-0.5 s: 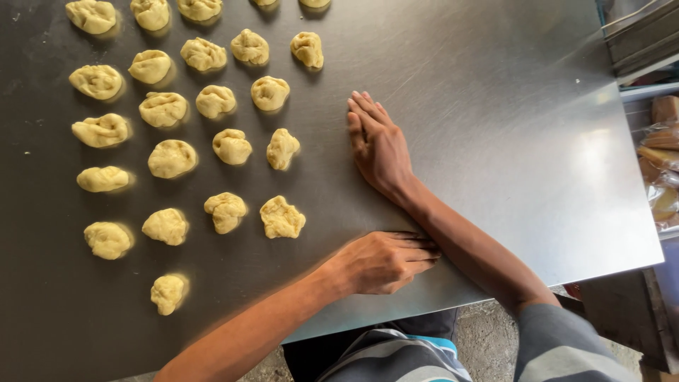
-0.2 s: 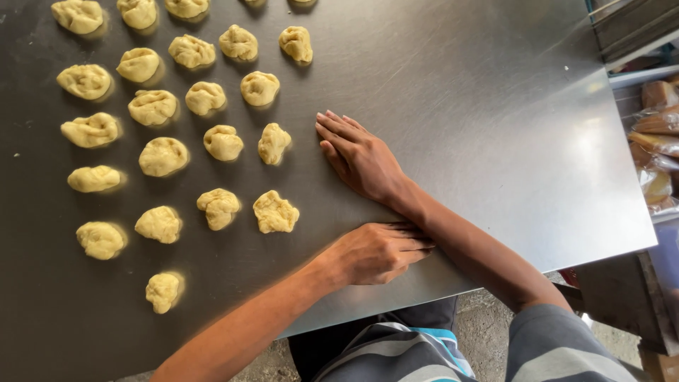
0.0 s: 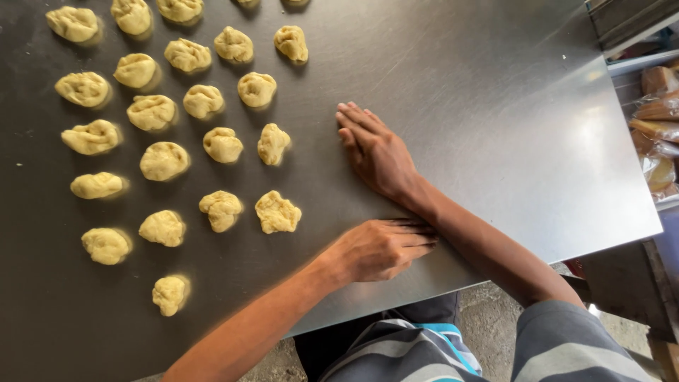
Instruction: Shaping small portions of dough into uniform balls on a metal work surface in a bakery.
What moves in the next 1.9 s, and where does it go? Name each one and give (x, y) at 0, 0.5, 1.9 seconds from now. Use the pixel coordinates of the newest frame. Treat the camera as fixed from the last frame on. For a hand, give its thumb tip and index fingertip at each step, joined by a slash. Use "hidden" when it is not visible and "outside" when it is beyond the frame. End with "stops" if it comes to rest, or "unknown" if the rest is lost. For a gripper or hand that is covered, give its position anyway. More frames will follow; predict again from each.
right hand: (340, 133)/(334, 115) (314, 133)/(305, 113) (325, 104)/(317, 91)

